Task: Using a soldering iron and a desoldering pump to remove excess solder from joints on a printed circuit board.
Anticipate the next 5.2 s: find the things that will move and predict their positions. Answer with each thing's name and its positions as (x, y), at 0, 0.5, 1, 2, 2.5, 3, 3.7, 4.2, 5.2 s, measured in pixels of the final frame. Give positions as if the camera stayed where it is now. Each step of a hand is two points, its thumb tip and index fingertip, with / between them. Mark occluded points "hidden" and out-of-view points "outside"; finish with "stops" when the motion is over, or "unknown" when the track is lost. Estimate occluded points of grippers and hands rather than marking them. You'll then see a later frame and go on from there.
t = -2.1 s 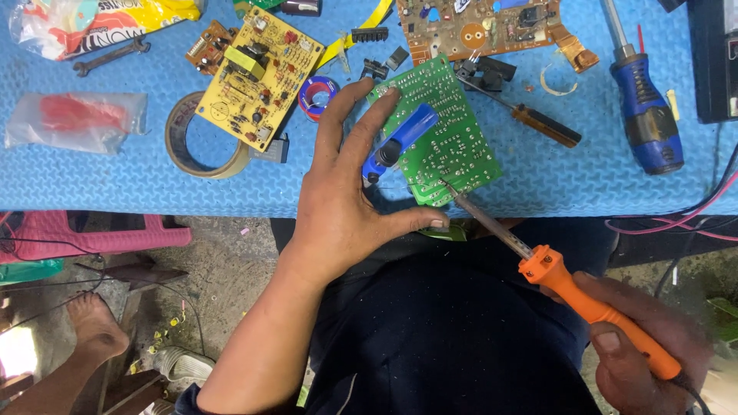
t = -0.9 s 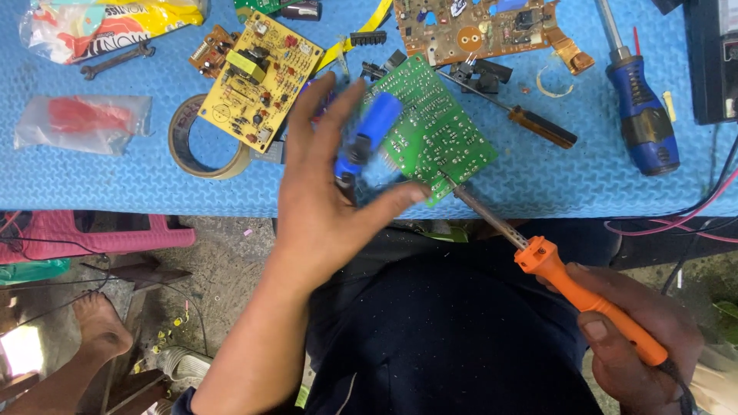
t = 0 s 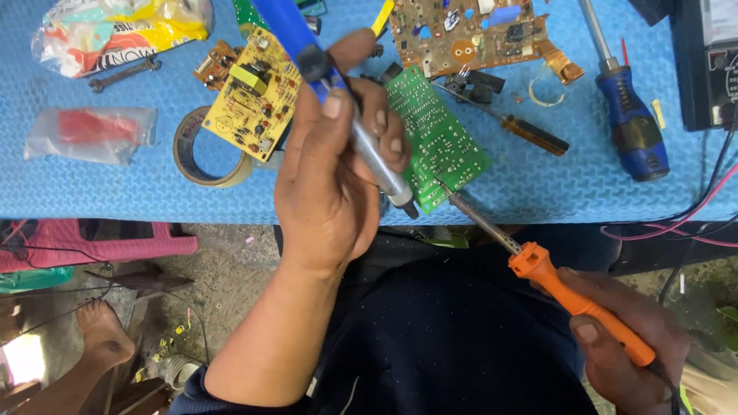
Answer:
orange soldering iron: (534, 264) (533, 265) (533, 266) (531, 268) (587, 243) (581, 244) (578, 245) (587, 246) (548, 256)
blue and silver desoldering pump: (329, 86) (337, 106) (361, 113) (330, 118) (388, 157) (388, 154) (384, 149) (351, 195) (391, 184)
left hand: (342, 102)/(367, 46) (365, 112)/(353, 45) (392, 125)/(382, 61) (384, 126)/(359, 36) (446, 228)/(392, 96) (443, 217)/(387, 84) (417, 229)/(399, 79) (387, 210)/(375, 180) (413, 182)/(414, 177)
right hand: (583, 317)/(574, 274) (581, 322)/(570, 274) (580, 323)/(568, 272) (577, 320)/(561, 271) (650, 289)/(623, 242) (644, 288)/(616, 244) (642, 290)/(613, 244) (651, 291)/(625, 245) (609, 298)/(581, 255)

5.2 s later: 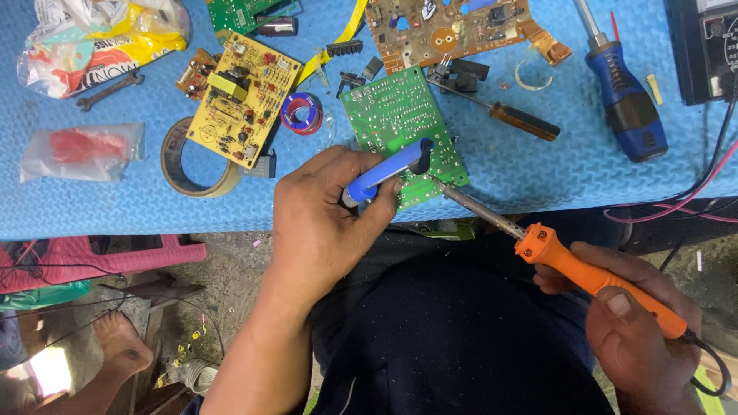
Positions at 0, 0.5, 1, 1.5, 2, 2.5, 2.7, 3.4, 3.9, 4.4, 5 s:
orange soldering iron: (543, 247) (539, 250) (537, 252) (535, 253) (535, 252) (535, 253) (536, 252) (535, 256) (533, 259) stops
blue and silver desoldering pump: (369, 184) (370, 184) (373, 184) (376, 184) (377, 184) (341, 177) (303, 189) (354, 190) (353, 188) (352, 189) (293, 183)
green circuit board: (404, 131) (402, 132) (400, 134) (399, 136) (397, 137) (401, 144) (401, 144) (398, 139) (398, 139) (396, 139) (388, 145)
left hand: (392, 181)/(392, 176) (394, 184)/(392, 174) (395, 183)/(393, 175) (396, 186)/(398, 174) (396, 188)/(399, 173) (374, 178)/(360, 169) (374, 214)/(327, 179) (415, 225)/(348, 100) (414, 225)/(349, 104) (414, 227)/(353, 105) (361, 187)/(302, 93)
right hand: (606, 288)/(578, 243) (600, 294)/(576, 248) (596, 296)/(577, 250) (596, 301)/(578, 254) (591, 302)/(578, 254) (593, 301)/(578, 254) (594, 299)/(578, 252) (591, 307)/(578, 256) (587, 311)/(571, 262) (588, 314)/(574, 263) (581, 311)/(569, 261)

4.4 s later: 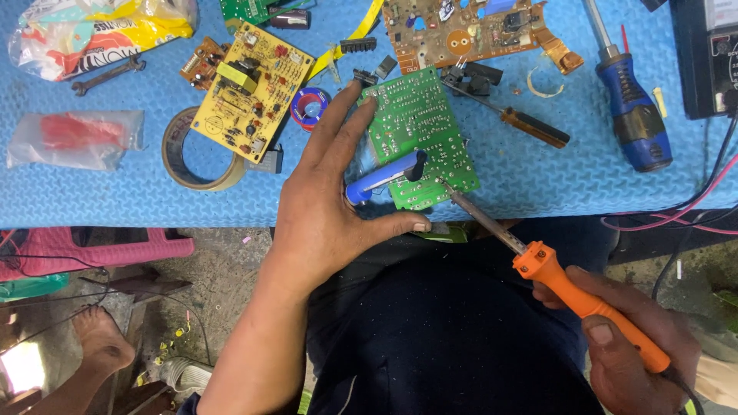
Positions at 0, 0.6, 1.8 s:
blue and silver desoldering pump: (368, 187) (317, 178) (296, 172)
left hand: (428, 227)/(373, 101) (387, 185)/(330, 86) (177, 242)/(345, 203)

